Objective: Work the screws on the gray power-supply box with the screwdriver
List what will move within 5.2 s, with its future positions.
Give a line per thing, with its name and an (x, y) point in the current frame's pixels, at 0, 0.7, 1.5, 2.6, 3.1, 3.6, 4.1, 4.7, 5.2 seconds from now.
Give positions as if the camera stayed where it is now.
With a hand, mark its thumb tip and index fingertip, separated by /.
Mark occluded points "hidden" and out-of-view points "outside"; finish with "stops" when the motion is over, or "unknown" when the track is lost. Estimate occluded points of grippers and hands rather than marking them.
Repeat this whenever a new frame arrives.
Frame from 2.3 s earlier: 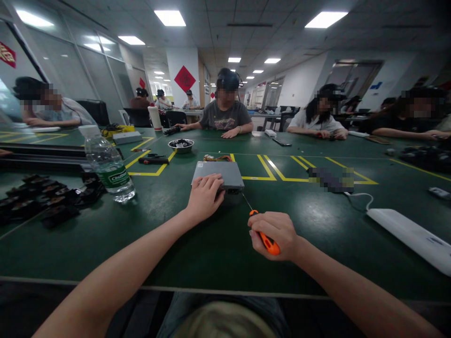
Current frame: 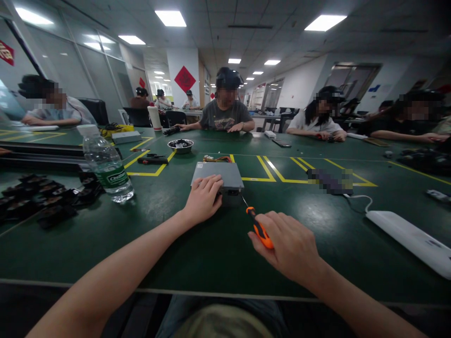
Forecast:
left hand: (220, 195)/(224, 184) (220, 195)/(225, 183) (219, 195)/(224, 183) (220, 196)/(224, 183) (219, 196)/(224, 183) (219, 196)/(224, 183) (222, 200)/(233, 191) (225, 204)/(240, 194) (221, 202)/(235, 193)
right hand: (252, 231)/(256, 220) (260, 227)/(261, 213) (262, 226)/(265, 215) (260, 229)/(261, 216) (264, 231)/(262, 217) (267, 231)/(263, 217) (258, 236)/(250, 224) (264, 229)/(264, 218) (266, 235)/(266, 223)

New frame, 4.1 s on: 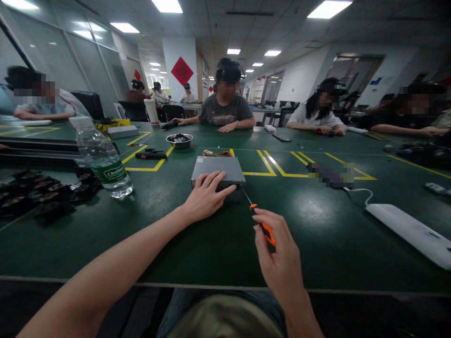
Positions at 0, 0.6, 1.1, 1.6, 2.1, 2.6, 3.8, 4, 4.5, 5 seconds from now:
orange and black screwdriver: (258, 214) (262, 213) (262, 215) (247, 213) (242, 214) (235, 213) (244, 208) (244, 210) (244, 208) (241, 212)
left hand: (223, 195)/(234, 185) (227, 199)/(242, 188) (222, 197)/(236, 188) (221, 191)/(227, 175) stops
right hand: (261, 230)/(253, 219) (267, 223)/(267, 213) (269, 230)/(270, 217) (251, 227)/(249, 217) (245, 225)/(238, 216) (228, 233)/(230, 229) (242, 222)/(237, 225) (243, 225)/(235, 227) (242, 223)/(236, 228) (239, 229)/(236, 235)

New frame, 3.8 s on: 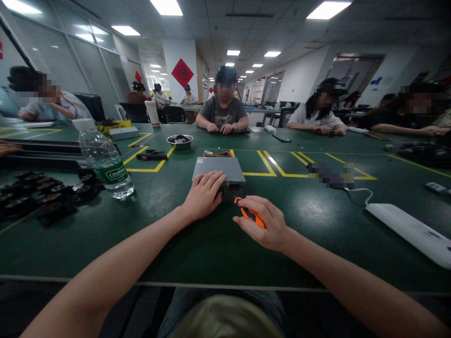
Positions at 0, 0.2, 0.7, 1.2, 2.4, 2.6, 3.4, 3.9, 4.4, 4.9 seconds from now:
orange and black screwdriver: (243, 207) (243, 210) (244, 208) (241, 212) (241, 210) (241, 210) (246, 209) (247, 205) (245, 209) (258, 208)
right hand: (241, 221)/(236, 225) (242, 224)/(235, 227) (241, 222)/(236, 228) (239, 228)/(236, 234) (243, 225)/(237, 228) (240, 226)/(237, 228) (247, 221)/(241, 223) (248, 215)/(247, 219) (244, 226)/(240, 229) (258, 221)/(258, 226)

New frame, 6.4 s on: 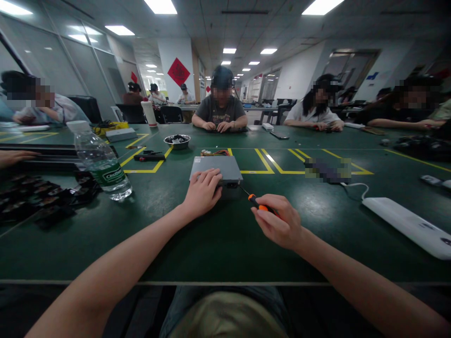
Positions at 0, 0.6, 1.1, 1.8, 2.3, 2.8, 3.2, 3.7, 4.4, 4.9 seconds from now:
orange and black screwdriver: (257, 203) (258, 202) (257, 202) (250, 210) (252, 210) (254, 211) (255, 211) (254, 212) (256, 210) (248, 214)
left hand: (220, 188)/(223, 178) (220, 188)/(224, 178) (219, 188)/(223, 178) (219, 188)/(224, 178) (219, 188)/(223, 178) (219, 188)/(223, 178) (219, 188)/(223, 177) (222, 194)/(231, 182) (227, 200)/(239, 187) (223, 202)/(231, 196)
right hand: (257, 212)/(256, 216) (257, 213)/(255, 214) (256, 211)/(255, 215) (248, 223)/(247, 229) (252, 222)/(252, 226) (253, 227)/(252, 228) (252, 226)/(251, 222) (249, 227)/(249, 221) (252, 223)/(252, 223) (247, 231)/(246, 229)

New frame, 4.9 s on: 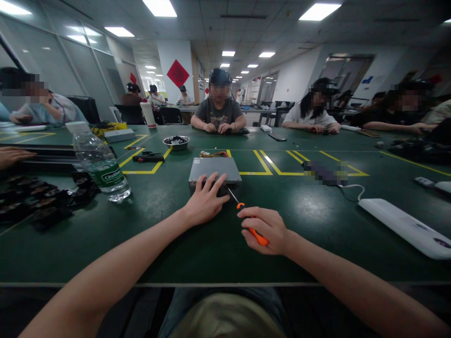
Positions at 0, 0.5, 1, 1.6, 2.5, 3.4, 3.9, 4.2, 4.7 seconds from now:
orange and black screwdriver: (246, 215) (242, 215) (238, 218) (239, 208) stops
left hand: (222, 203)/(229, 197) (223, 202)/(224, 201) (223, 201)/(223, 200) (218, 192)/(222, 187) (217, 191)/(222, 177) (217, 190)/(221, 177) (220, 188)/(221, 179) stops
right hand: (245, 231)/(244, 230) (241, 230)/(240, 229) (235, 233)/(234, 233) (239, 219)/(236, 219) (238, 221)/(235, 223) stops

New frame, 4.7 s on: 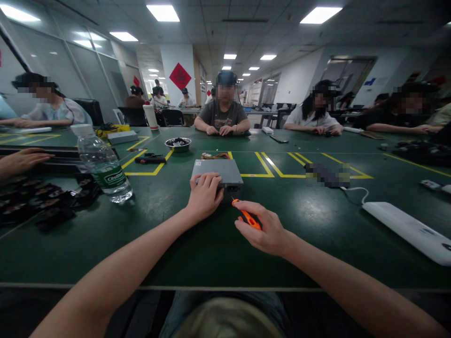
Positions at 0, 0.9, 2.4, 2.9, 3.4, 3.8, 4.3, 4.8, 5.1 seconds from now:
orange and black screwdriver: (242, 208) (254, 210) (251, 209) (254, 215) stops
right hand: (241, 223)/(235, 224) (254, 223)/(250, 225) (251, 224)/(251, 227) (253, 231)/(252, 232) (251, 231)/(252, 230) (249, 231)/(247, 227) (248, 234)/(245, 229) (248, 230)/(247, 220) (257, 224)/(259, 226)

